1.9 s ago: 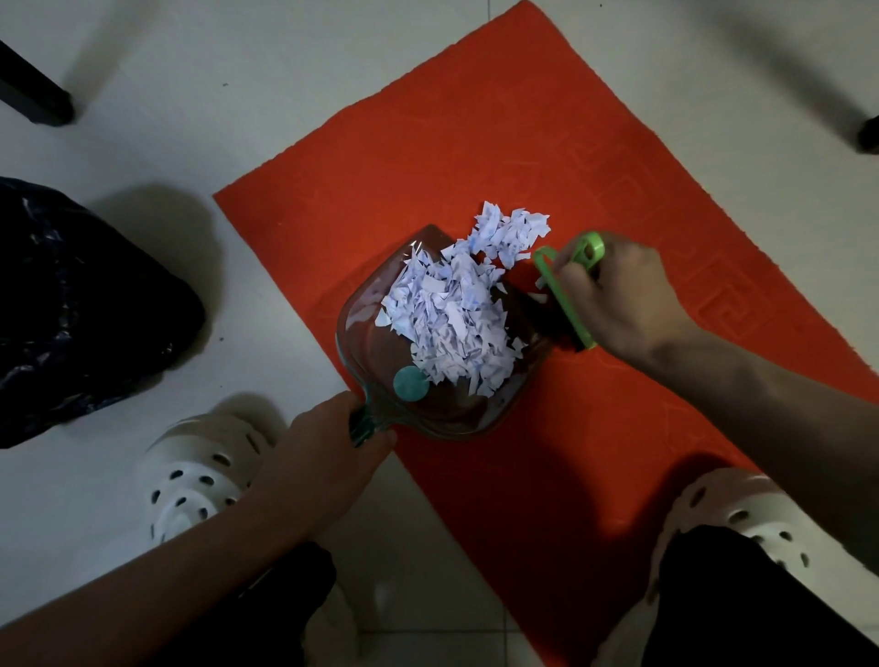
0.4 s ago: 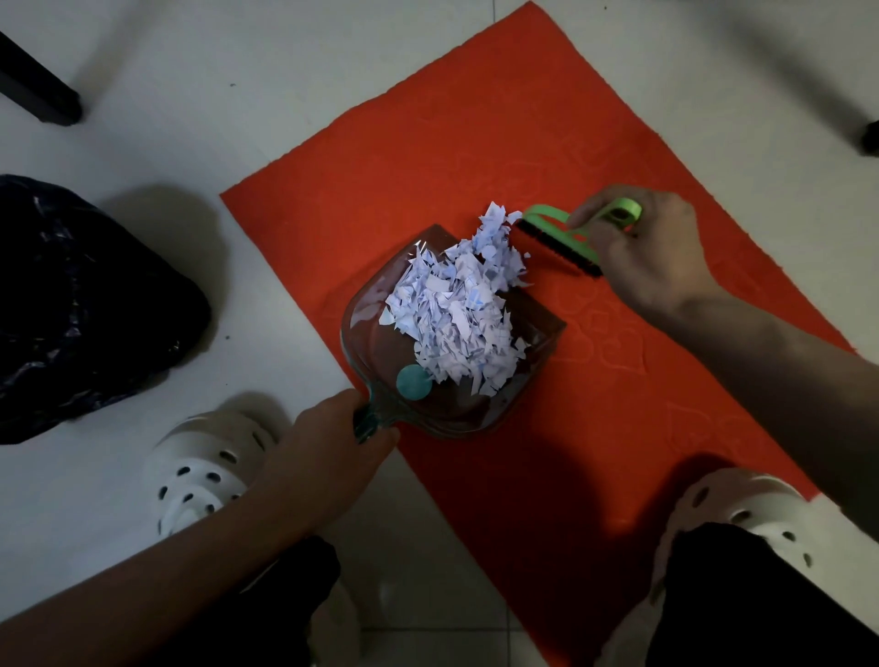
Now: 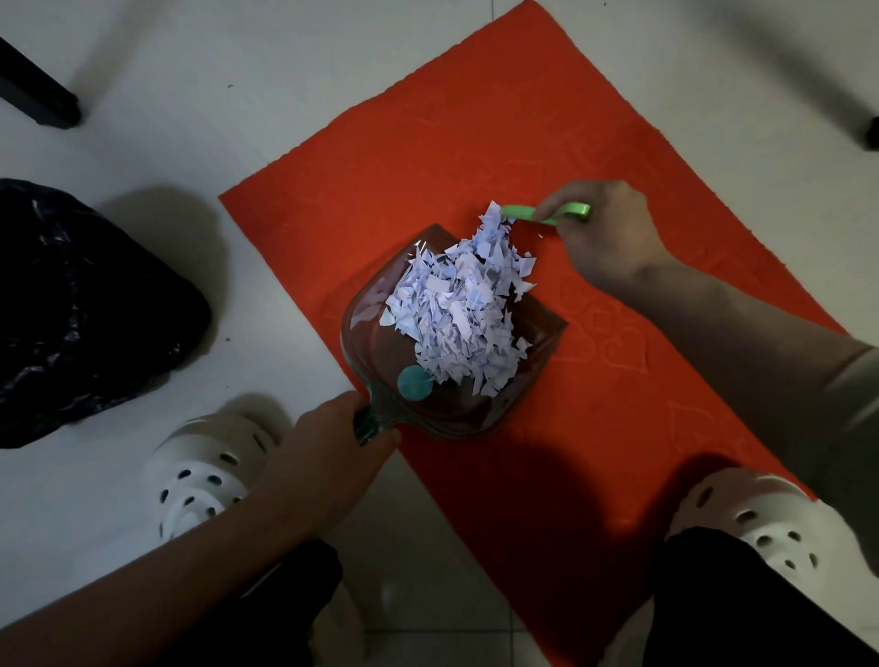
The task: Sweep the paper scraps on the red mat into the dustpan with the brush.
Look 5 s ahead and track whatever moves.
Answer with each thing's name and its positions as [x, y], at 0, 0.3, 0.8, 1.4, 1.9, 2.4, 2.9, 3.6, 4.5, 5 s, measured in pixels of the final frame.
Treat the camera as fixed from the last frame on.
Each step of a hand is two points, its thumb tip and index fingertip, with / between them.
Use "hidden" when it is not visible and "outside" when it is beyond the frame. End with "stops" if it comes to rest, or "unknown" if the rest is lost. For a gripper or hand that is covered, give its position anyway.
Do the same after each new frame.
green hand brush: [541, 215] [545, 198] [522, 222] [531, 231] [492, 259] [518, 265] [576, 181] [526, 224] [568, 193] [554, 217]
pile of white paper scraps: [459, 308] [459, 308] [457, 312] [458, 315] [451, 326] stops
right hand: [572, 217]/[535, 221] [588, 195]/[547, 197] [561, 208]/[521, 214] [561, 209]/[528, 217] [519, 241]/[488, 249] [534, 248]/[512, 256] [601, 177]/[584, 174] [550, 214]/[522, 220] [596, 181]/[566, 183] [586, 199]/[551, 198]

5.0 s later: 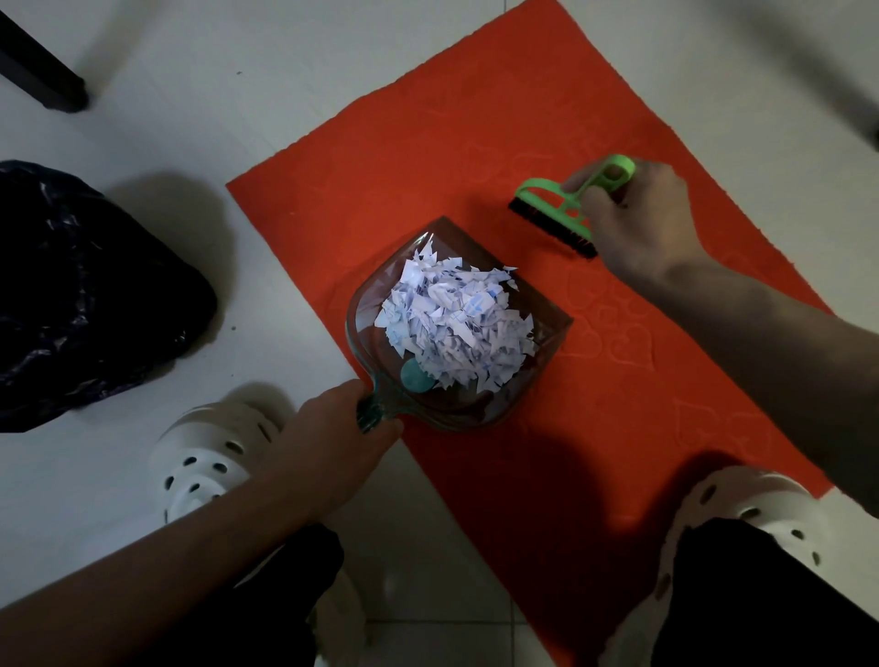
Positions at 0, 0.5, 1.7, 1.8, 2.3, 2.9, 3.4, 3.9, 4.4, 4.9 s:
translucent teal dustpan: [452, 329] [436, 340] [436, 339] [436, 339] [436, 339] [403, 319] [432, 315] [435, 316] [402, 299] [190, 249]
green hand brush: [566, 210] [504, 269] [515, 237] [504, 261] [546, 228] [546, 183] [520, 210] [537, 209] [465, 164] [196, 10]
pile of white paper scraps: [455, 319] [439, 332] [438, 329] [437, 330] [438, 329] [409, 305] [433, 304] [436, 303] [405, 283] [193, 221]
left hand: [401, 411]/[385, 417] [382, 427]/[356, 437] [382, 422]/[361, 429] [382, 422]/[360, 431] [381, 426]/[360, 430] [347, 419]/[327, 425] [375, 394]/[354, 403] [377, 397]/[363, 402] [352, 398]/[337, 403] [159, 390]/[134, 418]
right hand: [599, 193]/[564, 191] [529, 247]/[499, 251] [535, 236]/[505, 234] [529, 248]/[498, 250] [564, 222]/[537, 221] [582, 175]/[548, 165] [556, 189]/[520, 188] [560, 197]/[531, 203] [505, 158]/[466, 141] [268, 11]/outside

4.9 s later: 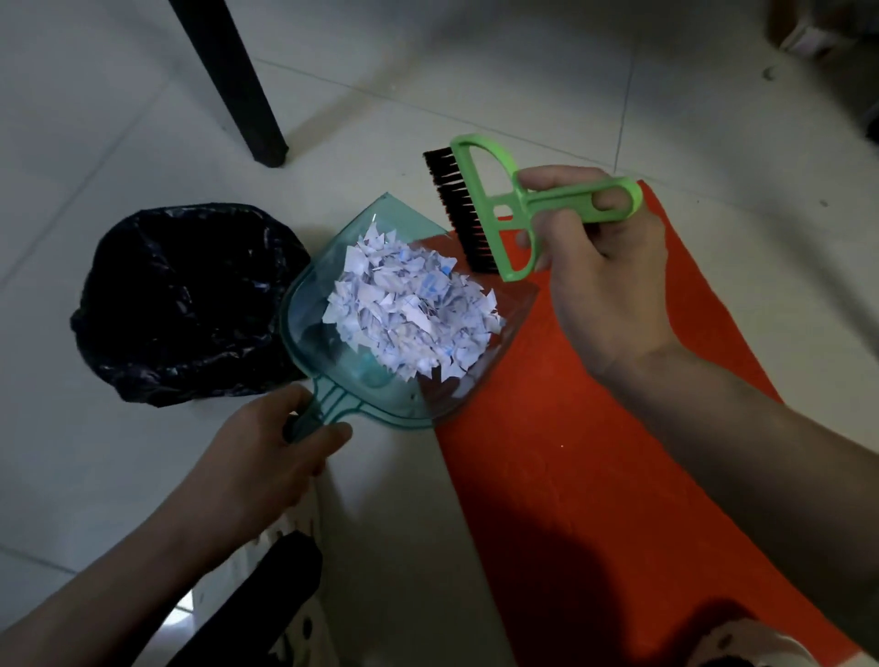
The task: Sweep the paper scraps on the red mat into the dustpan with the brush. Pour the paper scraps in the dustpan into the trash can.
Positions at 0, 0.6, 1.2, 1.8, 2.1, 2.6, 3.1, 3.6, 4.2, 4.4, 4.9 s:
translucent teal dustpan: [400, 322] [463, 474] [467, 487] [409, 367] [230, 287] [52, 316] [35, 326] [22, 336] [19, 334] [20, 330] [5, 330]
green hand brush: [505, 209] [636, 443] [624, 458] [536, 278] [369, 135] [116, 172] [12, 252] [46, 265] [82, 251] [22, 285] [104, 232]
pile of white paper scraps: [409, 304] [484, 460] [493, 474] [427, 340] [164, 232] outside outside outside outside outside outside
left hand: [346, 418]/[321, 434] [383, 533]/[368, 525] [389, 541]/[379, 522] [332, 467]/[305, 476] [176, 442]/[143, 467] outside [1, 436]/outside outside outside outside outside
right hand: [549, 222]/[521, 189] [663, 448]/[639, 430] [652, 465]/[629, 449] [580, 290]/[554, 266] [424, 148]/[391, 107] [180, 156]/[128, 143] [55, 227]/[16, 218] [87, 245]/[57, 236] [109, 227]/[99, 229] [65, 263]/[30, 254] [143, 212]/[120, 203]

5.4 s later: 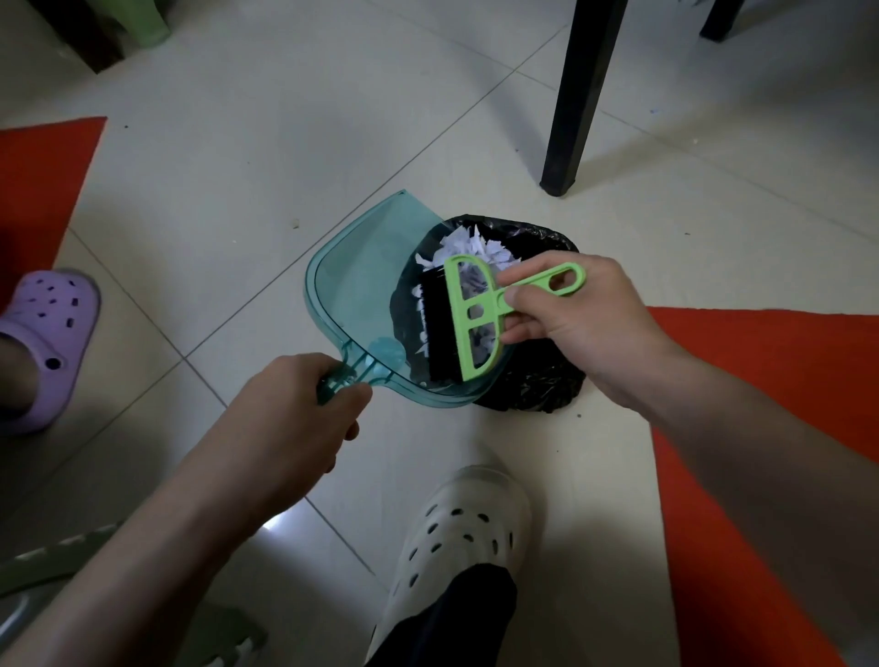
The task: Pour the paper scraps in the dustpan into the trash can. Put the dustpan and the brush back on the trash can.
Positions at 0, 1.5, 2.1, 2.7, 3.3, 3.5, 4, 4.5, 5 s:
translucent teal dustpan: [411, 303] [402, 298] [396, 295] [373, 303] [359, 273] [409, 289] [487, 271] [485, 272] [480, 278]
green hand brush: [475, 312] [485, 276] [495, 264] [516, 253] [562, 240] [576, 204] [472, 295] [486, 300] [476, 325]
pile of white paper scraps: [464, 282] [510, 299] stops
left hand: [362, 374]/[363, 401] [358, 366]/[356, 398] [349, 364]/[347, 393] [311, 373]/[313, 381] [298, 357]/[300, 359] [361, 377]/[360, 379] [448, 377]/[455, 389] [466, 382]/[450, 363] [462, 366]/[422, 328]
right hand: [511, 297]/[498, 289] [512, 267]/[494, 251] [525, 249]/[514, 236] [538, 239]/[525, 227] [603, 223]/[588, 211] [606, 204]/[585, 189] [448, 369]/[442, 298] [518, 378]/[507, 336] [571, 409]/[560, 367]

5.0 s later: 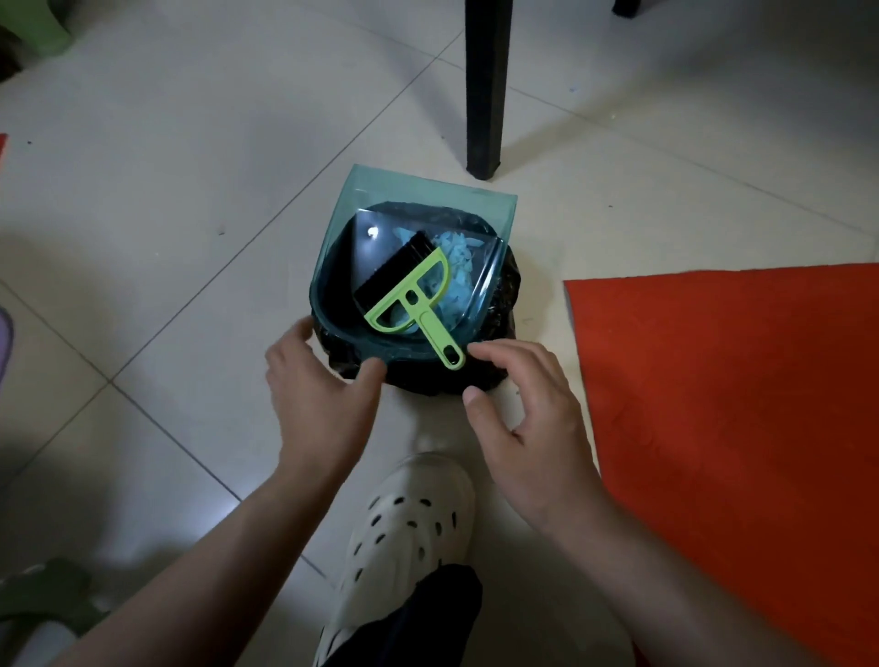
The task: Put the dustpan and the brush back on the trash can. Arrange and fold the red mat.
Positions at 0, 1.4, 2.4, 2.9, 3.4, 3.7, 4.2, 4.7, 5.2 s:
red mat: [755, 433] [863, 595] [853, 571] [848, 534] [846, 504] [875, 488] [860, 468] [860, 456] [844, 459]
left hand: [380, 355]/[337, 321] [614, 580]/[712, 565] [610, 601]/[727, 567] [634, 624]/[733, 575] [679, 645]/[700, 535] [695, 596]/[718, 514] [687, 555]/[726, 485] [714, 564]/[747, 488] [719, 575]/[747, 495]
right hand: [476, 384]/[468, 345] outside outside outside/[848, 620] outside/[813, 631] outside/[862, 610] [844, 634]/outside outside outside

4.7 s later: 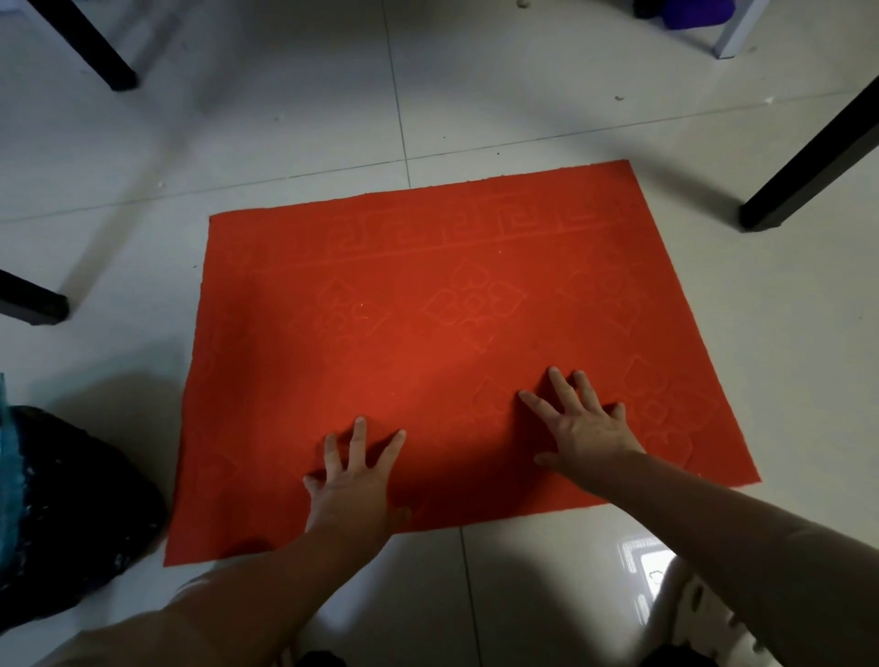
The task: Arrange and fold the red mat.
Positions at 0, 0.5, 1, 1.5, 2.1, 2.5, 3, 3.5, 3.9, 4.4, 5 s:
red mat: [446, 341] [444, 349] [434, 345] [444, 349] [431, 344] [445, 340] [445, 340] [434, 347] [419, 348] [441, 343] [428, 347]
left hand: [413, 502]/[401, 424] [417, 510]/[403, 429] [478, 503]/[468, 401] [481, 505]/[472, 402] [482, 504]/[473, 404] [479, 500]/[471, 401] [310, 462]/[262, 432] [238, 497]/[166, 513] [225, 495]/[198, 486] [341, 497]/[335, 456] [308, 486]/[308, 433]
right hand: [535, 454]/[522, 383] [540, 457]/[527, 388] [665, 425]/[723, 400] [645, 399]/[651, 382] [577, 427]/[568, 376] [517, 471]/[495, 409] [476, 456]/[473, 420] [369, 478]/[340, 423] [372, 479]/[345, 428] [367, 490]/[345, 435] [342, 439]/[307, 403]

